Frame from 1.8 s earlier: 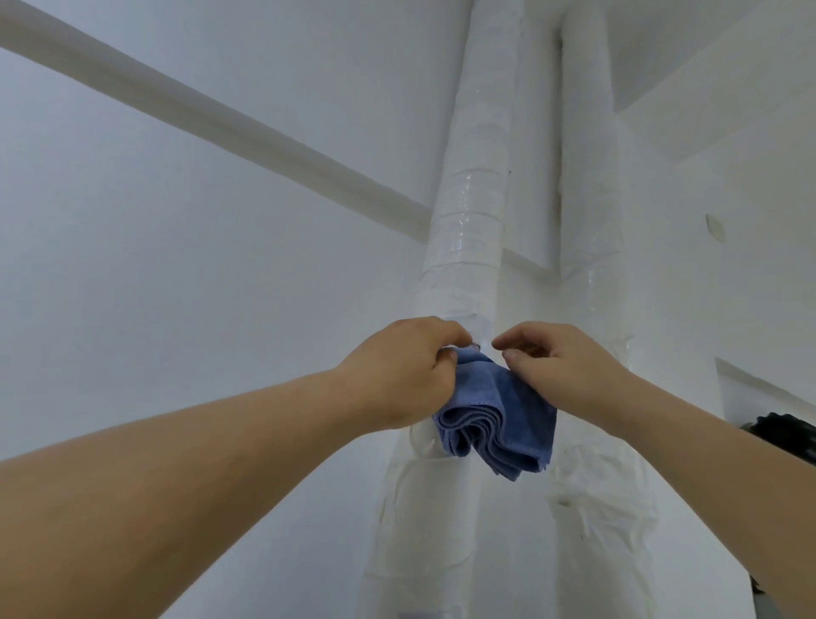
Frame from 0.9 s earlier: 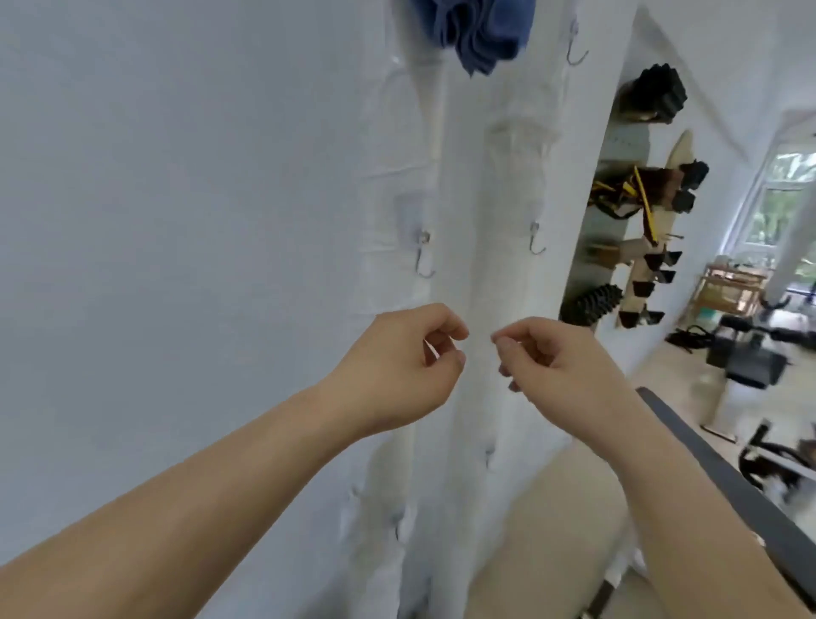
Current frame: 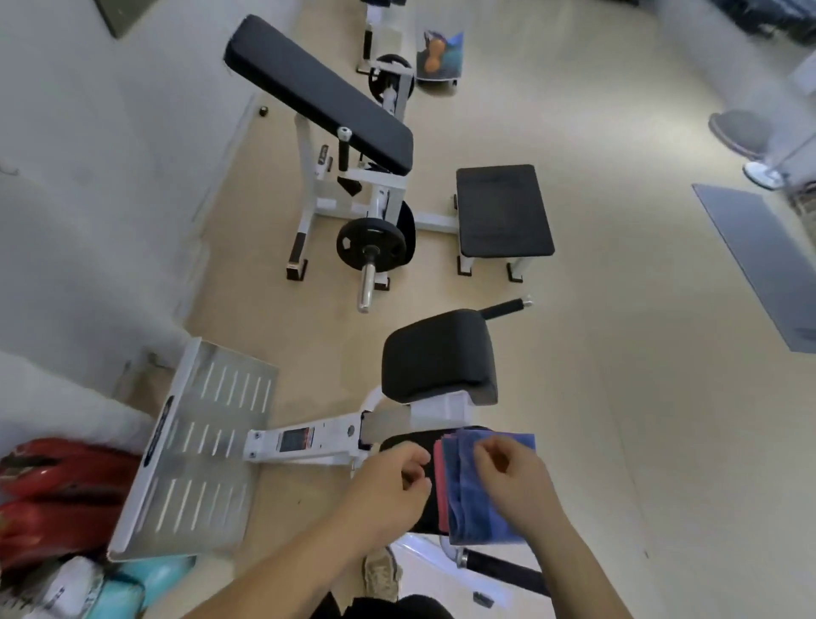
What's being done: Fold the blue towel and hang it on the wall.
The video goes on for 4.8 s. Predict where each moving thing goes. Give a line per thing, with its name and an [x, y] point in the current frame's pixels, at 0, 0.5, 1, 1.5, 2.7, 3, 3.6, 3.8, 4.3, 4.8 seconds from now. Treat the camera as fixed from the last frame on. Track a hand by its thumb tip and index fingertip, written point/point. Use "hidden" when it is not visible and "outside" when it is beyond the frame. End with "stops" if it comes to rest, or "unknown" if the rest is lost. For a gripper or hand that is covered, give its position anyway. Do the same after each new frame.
blue towel: [482, 491] [501, 486] [501, 485] [505, 503] hidden hidden hidden hidden hidden hidden
left hand: [428, 476]/[435, 457] [470, 516]/[470, 506] [471, 516]/[471, 495] [478, 462]/[486, 392] unknown
right hand: [476, 454]/[471, 468] [530, 497]/[542, 520] [532, 518]/[546, 535] [517, 498]/[525, 480] unknown

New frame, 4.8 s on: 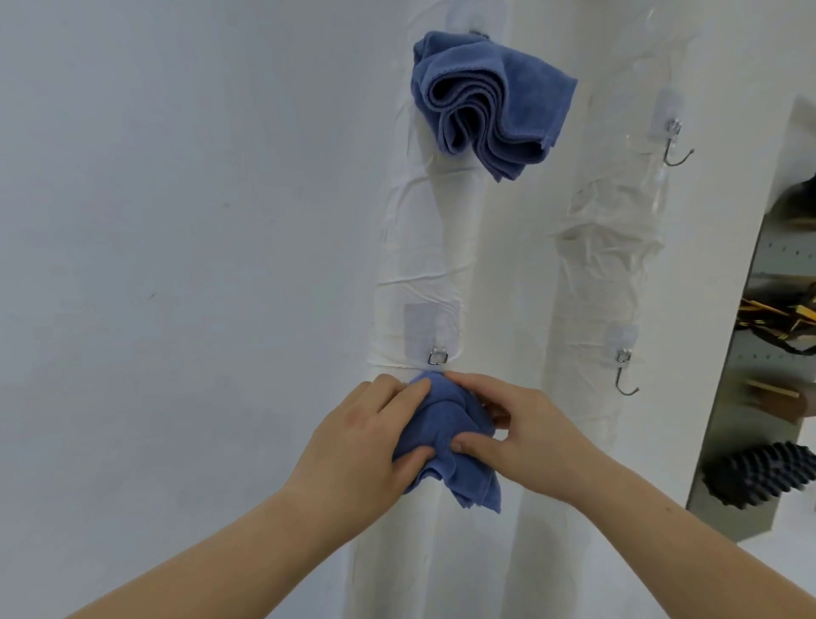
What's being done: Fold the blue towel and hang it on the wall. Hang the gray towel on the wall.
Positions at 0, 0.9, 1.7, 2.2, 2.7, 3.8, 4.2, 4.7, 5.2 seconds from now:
blue towel: [449, 437] [460, 433] [459, 433] [439, 410] stops
left hand: [430, 450]/[427, 389] [429, 409]/[434, 385] [413, 402]/[431, 386] outside unknown
right hand: [460, 438]/[439, 376] [476, 410]/[467, 362] [490, 393]/[475, 348] outside unknown

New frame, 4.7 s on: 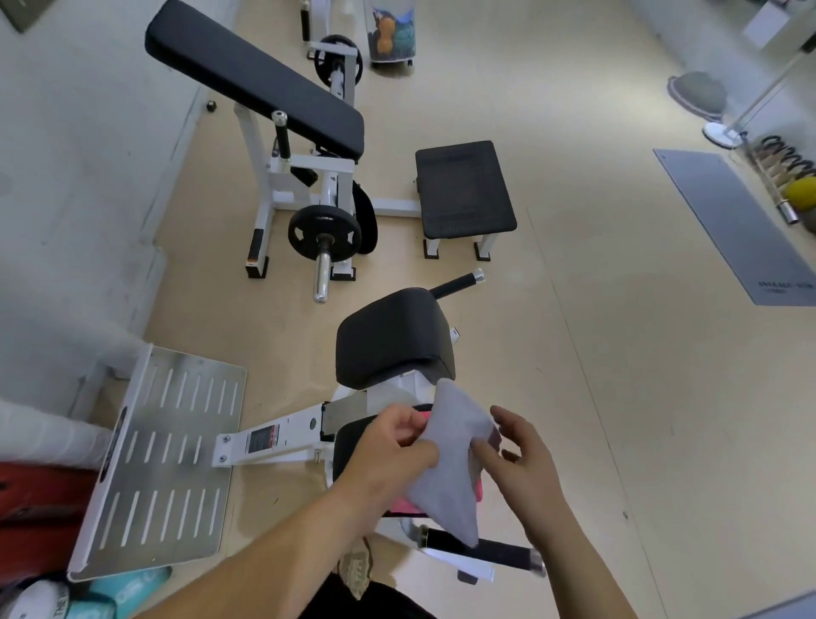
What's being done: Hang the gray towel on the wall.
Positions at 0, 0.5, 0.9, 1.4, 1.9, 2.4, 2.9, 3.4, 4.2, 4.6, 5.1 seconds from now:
gray towel: [450, 459] [146, 362] outside outside outside outside outside outside outside outside outside
left hand: [433, 454]/[432, 433] [130, 340]/[140, 301] outside unknown
right hand: [476, 442]/[490, 408] [182, 314]/[180, 297] outside outside unknown

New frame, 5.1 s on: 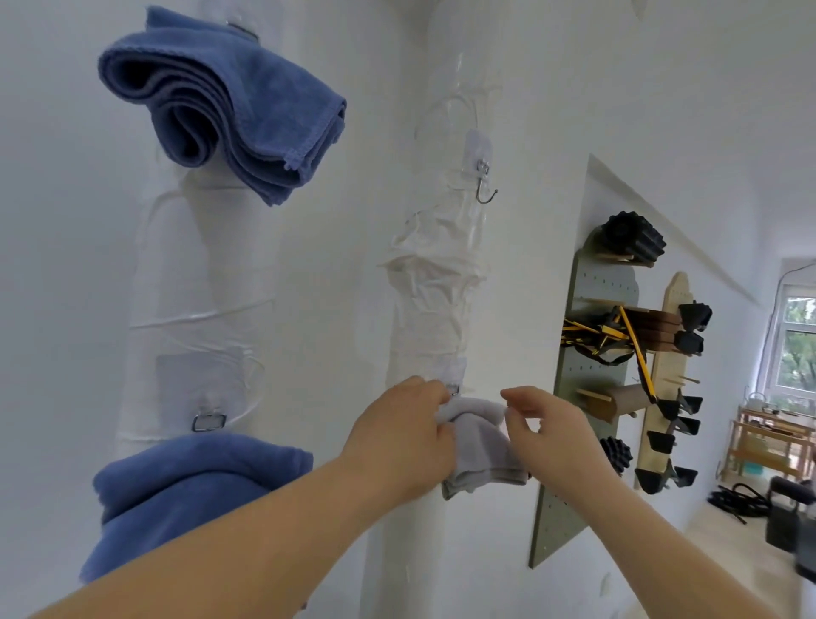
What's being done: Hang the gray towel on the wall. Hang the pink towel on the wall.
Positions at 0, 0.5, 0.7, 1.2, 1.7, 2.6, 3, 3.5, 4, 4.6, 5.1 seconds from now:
left hand: [447, 414]/[451, 414] outside outside unknown
right hand: [511, 411]/[499, 391] outside/[481, 613] outside unknown

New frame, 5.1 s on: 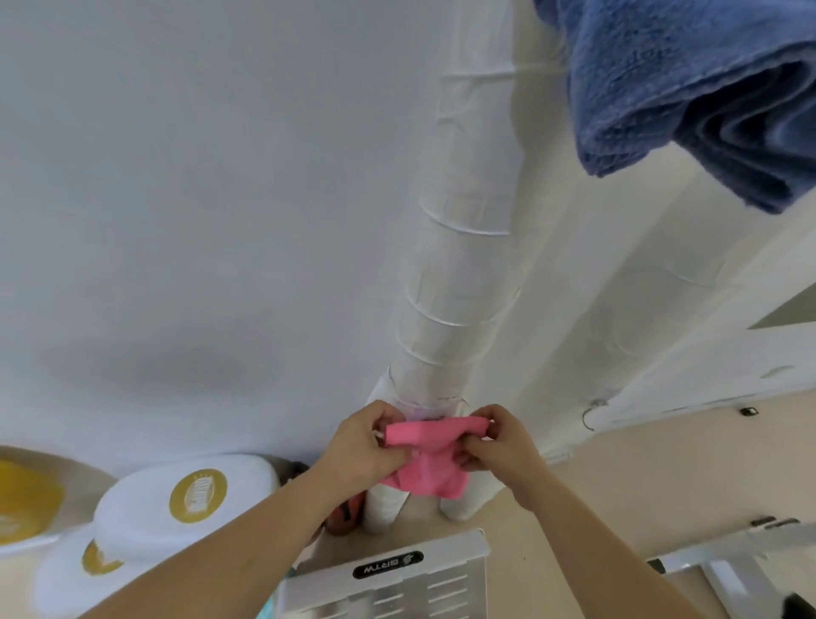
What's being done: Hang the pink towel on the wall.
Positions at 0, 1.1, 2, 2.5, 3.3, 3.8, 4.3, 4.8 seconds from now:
pink towel: [431, 453] [425, 475] [429, 471] [429, 469] [429, 468] [428, 475] stops
left hand: [401, 453]/[400, 435] [412, 449]/[405, 461] [423, 463]/[424, 452] [420, 464]/[422, 438] [401, 466]/[406, 457] [407, 478]/[424, 441] [414, 480]/[418, 456] [421, 469]/[429, 428]
right hand: [471, 448]/[471, 431] [447, 455]/[451, 471] [433, 468]/[437, 449] [435, 467]/[438, 448] [459, 462]/[447, 431] [447, 467]/[454, 466] [453, 468]/[446, 471] [447, 488]/[431, 444]

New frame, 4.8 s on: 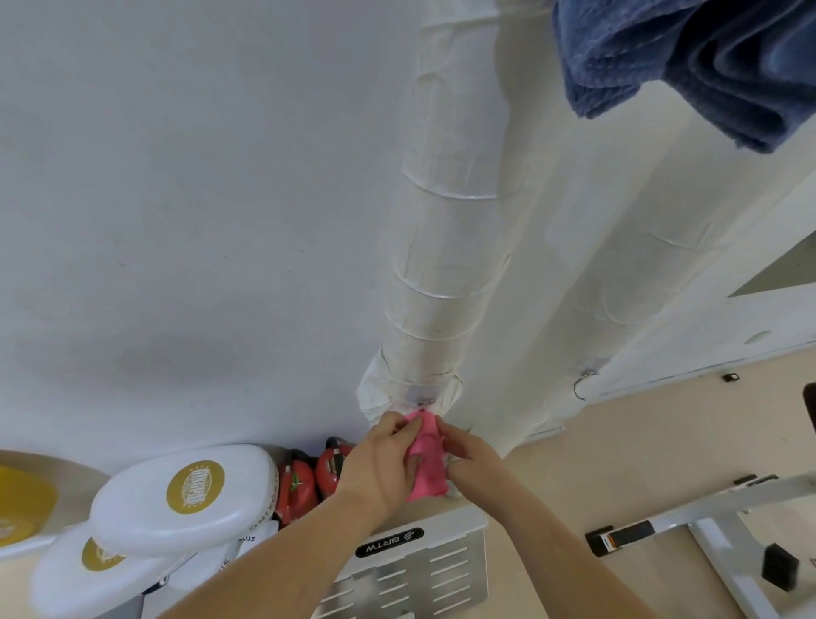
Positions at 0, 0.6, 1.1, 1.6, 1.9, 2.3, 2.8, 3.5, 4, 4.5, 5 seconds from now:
pink towel: [426, 454] [424, 451] [418, 444] [425, 444] [433, 441] [421, 434] stops
pink towel: hidden hidden hidden hidden hidden hidden hidden outside outside outside [659, 526]
left hand: [418, 446]/[424, 406] [403, 450]/[412, 438] [408, 469]/[416, 419] [402, 440]/[409, 431] [413, 457]/[427, 448] outside outside outside outside outside [605, 482]/[601, 472]
right hand: [444, 463]/[427, 421] [431, 451]/[436, 411] [427, 446]/[428, 422] [446, 439]/[444, 404] [469, 447]/[470, 423] outside outside outside outside outside [659, 520]/[663, 499]

